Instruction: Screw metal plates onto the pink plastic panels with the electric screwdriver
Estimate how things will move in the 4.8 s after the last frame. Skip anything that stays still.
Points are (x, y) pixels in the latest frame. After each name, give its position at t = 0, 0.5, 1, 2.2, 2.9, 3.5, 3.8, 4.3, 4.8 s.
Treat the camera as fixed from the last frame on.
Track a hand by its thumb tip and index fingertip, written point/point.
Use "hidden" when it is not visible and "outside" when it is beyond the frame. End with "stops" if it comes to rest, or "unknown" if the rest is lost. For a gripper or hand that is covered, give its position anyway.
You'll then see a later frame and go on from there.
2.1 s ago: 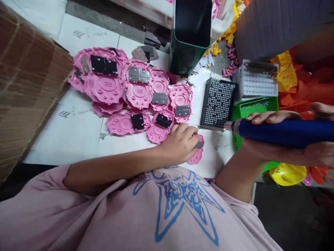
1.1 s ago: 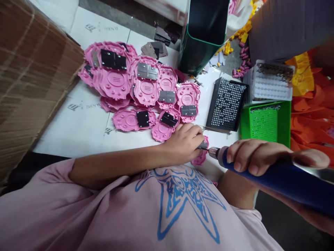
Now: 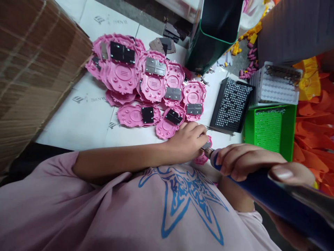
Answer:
blue electric screwdriver: (277, 195) (278, 199) hidden outside outside outside outside outside outside
pink plastic panel with metal plate: (203, 151) (204, 151) (202, 150) (167, 91) (171, 93) stops
pink plastic panel: hidden hidden hidden hidden hidden outside outside hidden (218, 173)
left hand: (201, 147)/(205, 140) (201, 146)/(204, 139) (205, 152)/(207, 142) (166, 96)/(171, 60) outside outside outside (222, 77)/(206, 88) (199, 135)/(199, 134)
right hand: (273, 181)/(238, 185) (265, 181)/(233, 184) unknown

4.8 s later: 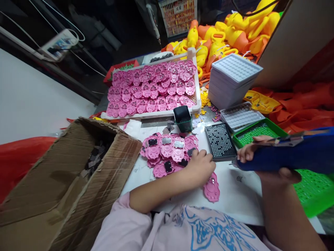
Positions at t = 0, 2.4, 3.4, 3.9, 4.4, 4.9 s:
blue electric screwdriver: (290, 155) (270, 158) (290, 158) (289, 156) (283, 156) (282, 158)
pink plastic panel: (211, 188) (207, 179) (213, 186) stops
small grey metal plate: hidden (163, 121) (215, 179) stops
left hand: (208, 170)/(209, 170) (164, 124)/(163, 124) (214, 182)/(214, 182) (212, 182)/(211, 183) stops
right hand: (287, 171)/(257, 140) (292, 180)/(259, 142) (289, 176)/(256, 142) (286, 174)/(256, 142) (283, 174)/(254, 142) (287, 177)/(254, 142)

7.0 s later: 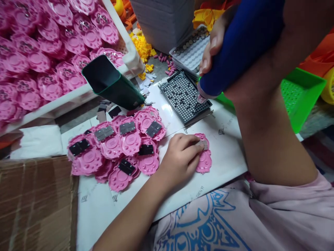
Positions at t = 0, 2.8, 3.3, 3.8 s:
blue electric screwdriver: hidden (178, 93) (179, 103) (255, 49)
pink plastic panel: (202, 153) (197, 147) (196, 147) (193, 143)
small grey metal plate: (203, 144) (192, 139) (193, 139) (195, 140)
left hand: (199, 151)/(205, 148) (192, 145)/(196, 145) (194, 145)/(199, 141) (196, 150)/(194, 139)

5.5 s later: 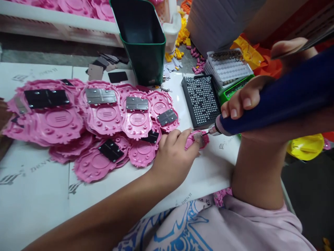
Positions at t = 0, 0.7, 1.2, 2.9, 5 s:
blue electric screwdriver: (282, 100) (283, 99) (284, 99) (275, 106) (307, 117)

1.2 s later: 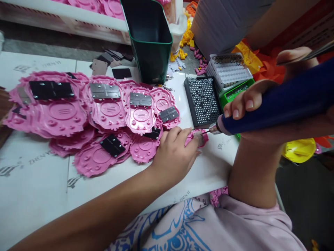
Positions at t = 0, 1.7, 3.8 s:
blue electric screwdriver: (282, 101) (273, 107) (301, 119)
left hand: (197, 149)/(197, 137) (197, 148)/(197, 137) (197, 149)/(201, 143)
right hand: outside/(297, 60) outside/(276, 75) outside

